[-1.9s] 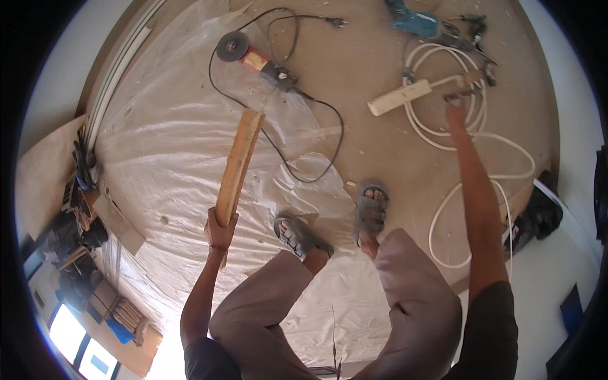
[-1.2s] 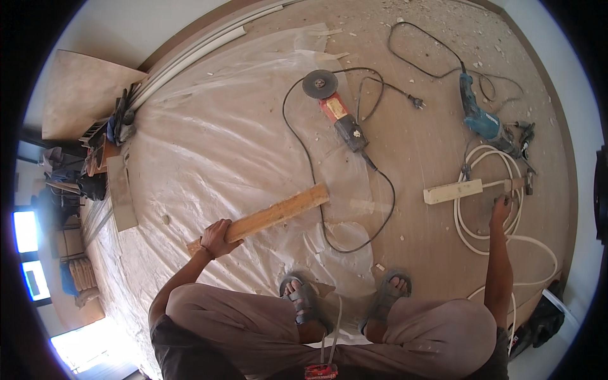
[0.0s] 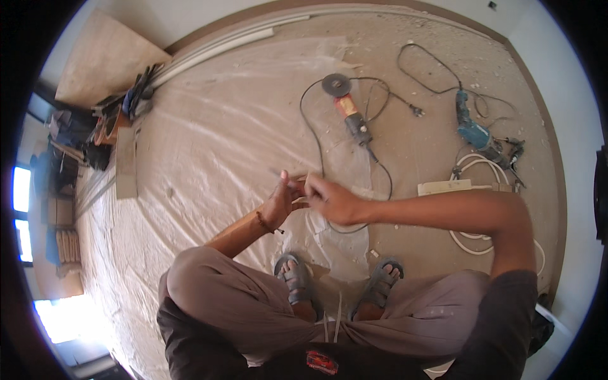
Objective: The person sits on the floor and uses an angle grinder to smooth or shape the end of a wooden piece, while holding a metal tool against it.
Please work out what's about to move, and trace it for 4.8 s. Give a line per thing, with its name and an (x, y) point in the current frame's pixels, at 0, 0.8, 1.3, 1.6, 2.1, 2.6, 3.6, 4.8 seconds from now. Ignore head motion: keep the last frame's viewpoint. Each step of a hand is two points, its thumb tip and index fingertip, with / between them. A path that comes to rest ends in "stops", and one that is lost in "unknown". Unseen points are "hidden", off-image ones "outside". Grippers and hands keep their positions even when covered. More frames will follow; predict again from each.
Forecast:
metal chisel: (298, 188) (261, 207) (269, 222) (280, 231) (291, 238) stops
orange angle grinder: (350, 112) (343, 116) (354, 114) (371, 122) (319, 157) (269, 150) (250, 162) (247, 157)
black grinder plug: (416, 111) (416, 111) (416, 111) (416, 111) (416, 111) (416, 111) (416, 145) (438, 172)
left hand: (288, 173)/(305, 181) (260, 216)/(258, 210) (271, 230)/(269, 222) (284, 233)/(283, 221) (323, 157)/(336, 160) (266, 150)/(274, 159) (254, 160)/(244, 169) (430, 200)/(418, 179)
right hand: (310, 202)/(312, 194) (336, 131)/(349, 105) (363, 119)/(352, 127) (390, 138)/(372, 142) (319, 188)/(334, 158) (349, 135)/(351, 129) (411, 135)/(414, 125) (437, 172)/(440, 168)

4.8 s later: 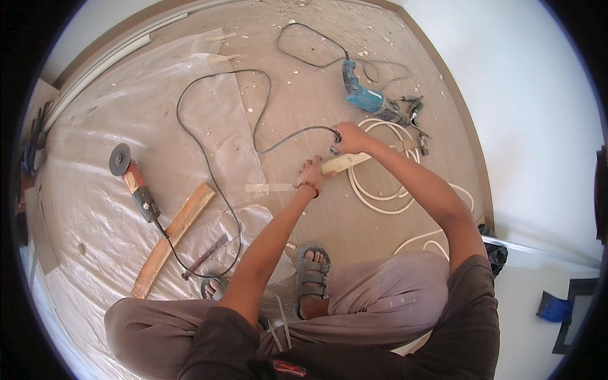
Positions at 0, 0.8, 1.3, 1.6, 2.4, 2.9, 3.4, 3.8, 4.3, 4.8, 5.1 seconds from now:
cream power strip: (344, 162) (356, 166) (353, 169) (350, 168) (323, 165) (321, 168) (316, 168) (312, 168) (316, 169) (321, 162) (321, 163)
black grinder plug: (336, 145) (392, 92) hidden hidden (355, 114) (323, 152) (317, 165) (315, 169) (315, 175) (312, 156) (312, 156)
left hand: (335, 175)/(317, 157) (349, 181)/(329, 177) (342, 188)/(323, 183) (336, 192)/(320, 180) (297, 189)/(292, 167) (306, 185)/(298, 163) (306, 185)/(299, 163) (306, 185)/(300, 163) (304, 190)/(299, 169) (301, 178)/(289, 159) (188, 199)/(181, 182)
right hand: (335, 146)/(338, 140) (386, 93)/(389, 89) (349, 107)/(355, 87) (352, 105)/(355, 83) (336, 91)/(341, 101) (324, 163)/(326, 153) (319, 169)/(323, 163) (321, 170)/(323, 168) (319, 175)/(318, 174) (311, 148)/(304, 129) (316, 143)/(307, 124)

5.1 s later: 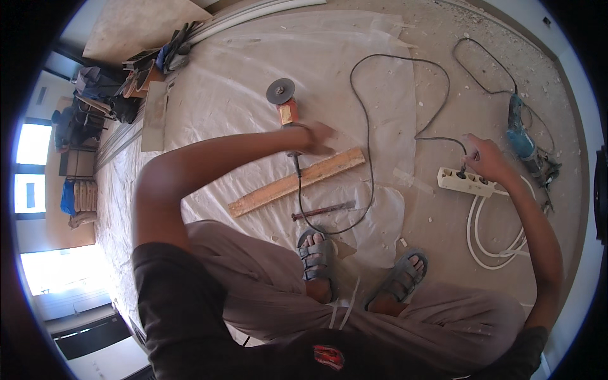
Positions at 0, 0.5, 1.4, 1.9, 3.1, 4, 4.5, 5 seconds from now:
metal chisel: (324, 210) (324, 210) (324, 210) (324, 210) (324, 210) (319, 179) (332, 189) (333, 187)
orange angle grinder: (288, 116) (288, 117) (332, 78) (378, 184) (388, 176) (395, 186) (377, 182) (370, 176)
left hand: (333, 155)/(331, 137) (306, 136)/(282, 127) (291, 87)/(365, 76) (355, 227)/(380, 211) (388, 230)/(382, 221) (312, 198)/(308, 190) (332, 204)/(331, 204) (337, 196)/(340, 193)
right hand: (468, 161)/(466, 140) (477, 185)/(475, 161) (385, 239)/(391, 243) (410, 188)/(386, 185) (374, 186)/(383, 174) (388, 207)/(401, 182) (375, 203)/(387, 183) (370, 196)/(381, 172)

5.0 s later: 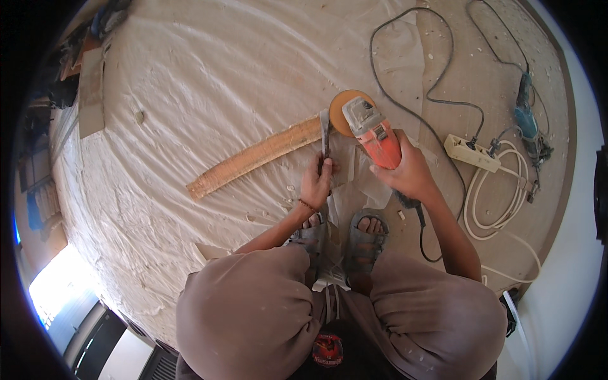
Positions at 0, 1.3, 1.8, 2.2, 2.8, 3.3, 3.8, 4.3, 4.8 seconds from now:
orange angle grinder: (379, 144) (370, 132) (370, 131) (370, 132) (369, 132) (377, 124) (374, 133) (368, 136) (368, 135)
left hand: (328, 160)/(330, 154) (330, 158)/(330, 157) (330, 158)/(329, 156) (330, 159)/(329, 157) (330, 158)/(330, 156) (328, 159)/(326, 160) (322, 162)/(324, 167) (321, 162)/(323, 169) (320, 162)/(324, 163)
right hand: (376, 167)/(389, 137) (368, 156)/(381, 123) (366, 154)/(381, 122) (367, 156)/(380, 121) (367, 154)/(379, 120) (372, 148)/(387, 115) (369, 154)/(384, 123) stops

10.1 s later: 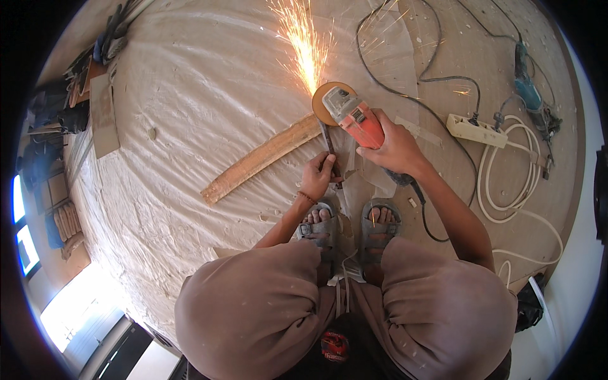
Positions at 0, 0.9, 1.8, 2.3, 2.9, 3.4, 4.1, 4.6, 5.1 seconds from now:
metal chisel: (331, 149) (331, 148) (303, 116) (311, 110) (313, 109) (315, 110) (312, 107) stops
orange angle grinder: (362, 126) (363, 123) (401, 129) (401, 144) (396, 137) (396, 135) (394, 139) (399, 137) (394, 138)
left hand: (332, 155)/(338, 160) (333, 154)/(338, 161) (292, 124)/(299, 111) (308, 99)/(304, 106) (308, 96)/(300, 103) (308, 103)/(304, 100) (310, 96)/(300, 104) (291, 105)/(294, 93) (289, 105)/(294, 94)
right hand: (363, 150)/(372, 113) (362, 146)/(373, 109) (394, 149)/(407, 120) (397, 162)/(409, 129) (394, 157)/(402, 123) (393, 154)/(401, 119) (392, 158)/(401, 122) (396, 158)/(407, 122) (392, 158)/(402, 122)

